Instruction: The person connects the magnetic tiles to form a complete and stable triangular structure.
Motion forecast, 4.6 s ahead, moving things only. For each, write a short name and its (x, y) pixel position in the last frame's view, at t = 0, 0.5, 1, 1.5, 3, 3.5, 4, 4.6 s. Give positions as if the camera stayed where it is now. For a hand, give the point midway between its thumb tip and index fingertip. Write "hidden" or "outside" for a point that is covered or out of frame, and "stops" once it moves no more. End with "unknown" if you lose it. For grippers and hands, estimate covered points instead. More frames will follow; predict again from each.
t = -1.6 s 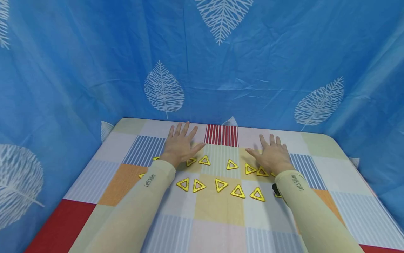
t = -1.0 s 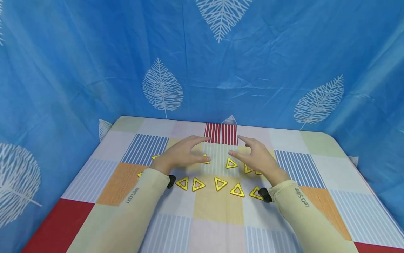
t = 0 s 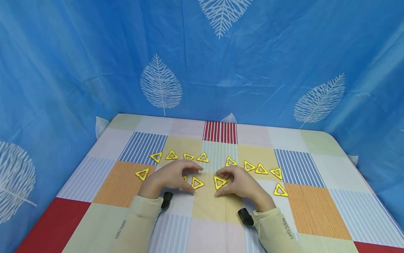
yellow and red triangular magnetic tile: (197, 183) (197, 184) (199, 185) (209, 193) (210, 185) stops
left hand: (201, 182) (198, 186) (200, 188) (210, 193) (211, 184) (212, 186) (212, 187) (185, 182)
right hand: (216, 185) (217, 186) (220, 185) (222, 183) (224, 184) (220, 184) (216, 187) (217, 186)

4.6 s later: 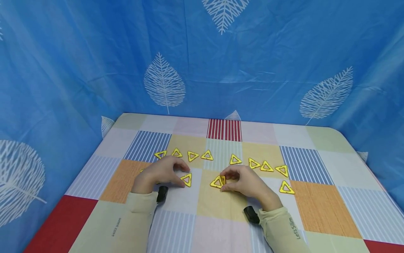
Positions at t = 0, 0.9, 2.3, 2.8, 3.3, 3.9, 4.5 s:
yellow and red triangular magnetic tile: (187, 180) (192, 179) (216, 177) stops
left hand: (189, 179) (190, 179) (218, 175) stops

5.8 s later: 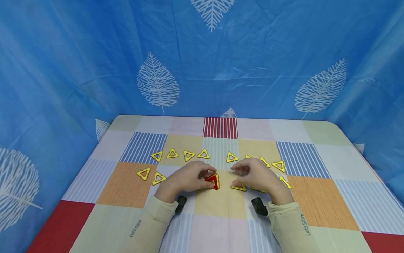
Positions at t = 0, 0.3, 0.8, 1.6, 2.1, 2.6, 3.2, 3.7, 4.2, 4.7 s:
yellow and red triangular magnetic tile: (214, 183) (214, 183) (214, 183) (215, 183) (217, 184) (216, 181) (220, 181) (230, 179) stops
yellow and red triangular magnetic tile: (217, 180) (217, 180) (216, 180) (217, 180) (219, 181) (218, 179) (223, 179) (233, 177) stops
yellow and red triangular magnetic tile: (211, 181) (212, 181) (212, 181) (213, 181) (215, 181) (214, 180) (218, 181) (229, 179) stops
yellow and red triangular magnetic tile: (239, 186) (238, 185) (238, 184) (230, 179) (223, 181) (220, 179) (223, 179) (233, 177) stops
yellow and red triangular magnetic tile: (158, 179) (158, 179) (158, 179) (158, 179) (158, 179) (158, 179) (158, 178) (159, 177) (162, 175) (192, 173)
left hand: (217, 181) (217, 182) (217, 182) (218, 181) (219, 182) (219, 184) (196, 171) (166, 176) (166, 177) (195, 174)
right hand: (232, 178) (242, 187) (243, 187) (234, 179) (225, 182) (217, 181) (219, 184) (230, 181) (240, 175) (254, 167)

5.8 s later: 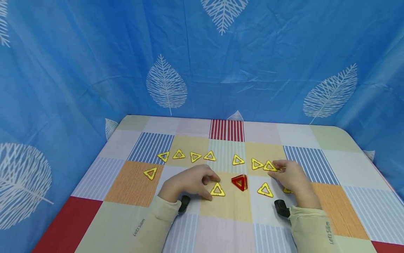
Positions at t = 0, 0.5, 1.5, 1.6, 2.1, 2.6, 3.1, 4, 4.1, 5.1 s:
yellow and red triangular magnetic tile: (270, 167) (268, 167) (248, 164) (244, 165) (229, 177) (227, 183) (225, 183) stops
left hand: (218, 191) (218, 191) (220, 187) (220, 187) (218, 186) (218, 186) (219, 185) (218, 185) (218, 185) (193, 154)
right hand: (273, 169) (273, 168) (252, 164) (248, 165) (232, 176) (229, 183) (226, 183) (223, 187) stops

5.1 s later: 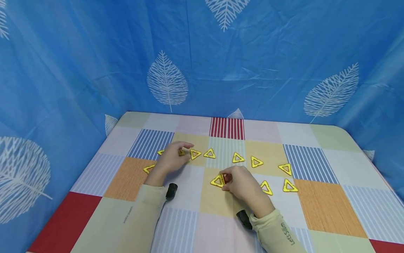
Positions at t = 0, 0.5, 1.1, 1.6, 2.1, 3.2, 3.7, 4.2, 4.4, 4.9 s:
yellow and red triangular magnetic tile: (195, 154) (195, 155) (199, 159) (212, 174) (216, 176) (217, 177) (213, 179) (212, 181) stops
left hand: (193, 151) (194, 153) (199, 156) (214, 171) (218, 176) (220, 180) (218, 182) stops
right hand: (222, 183) (221, 182) (221, 182) (223, 183) (223, 185) (221, 186) (223, 179) (244, 164) (257, 161) (261, 163)

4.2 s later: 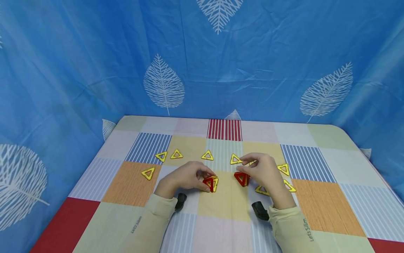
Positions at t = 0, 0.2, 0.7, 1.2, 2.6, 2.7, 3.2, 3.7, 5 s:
yellow and red triangular magnetic tile: (213, 185) (213, 185) (213, 185) (214, 185) (215, 183) (215, 184) (214, 183) (212, 180) (228, 172)
yellow and red triangular magnetic tile: (215, 183) (215, 182) (215, 182) (215, 183) (216, 181) (216, 181) (215, 180) (215, 179) (231, 172)
yellow and red triangular magnetic tile: (209, 183) (209, 183) (210, 183) (209, 183) (211, 181) (211, 181) (210, 180) (210, 180) (226, 173)
yellow and red triangular magnetic tile: (252, 162) (252, 162) (254, 163) (255, 159) (221, 181) (220, 181) (217, 180) (216, 179) (232, 172)
left hand: (214, 185) (214, 185) (215, 185) (215, 185) (216, 182) (216, 182) (216, 182) (212, 182) (164, 167)
right hand: (241, 165) (254, 161) (258, 164) (259, 161) (224, 182) (222, 182) (216, 182) (212, 182) (230, 175)

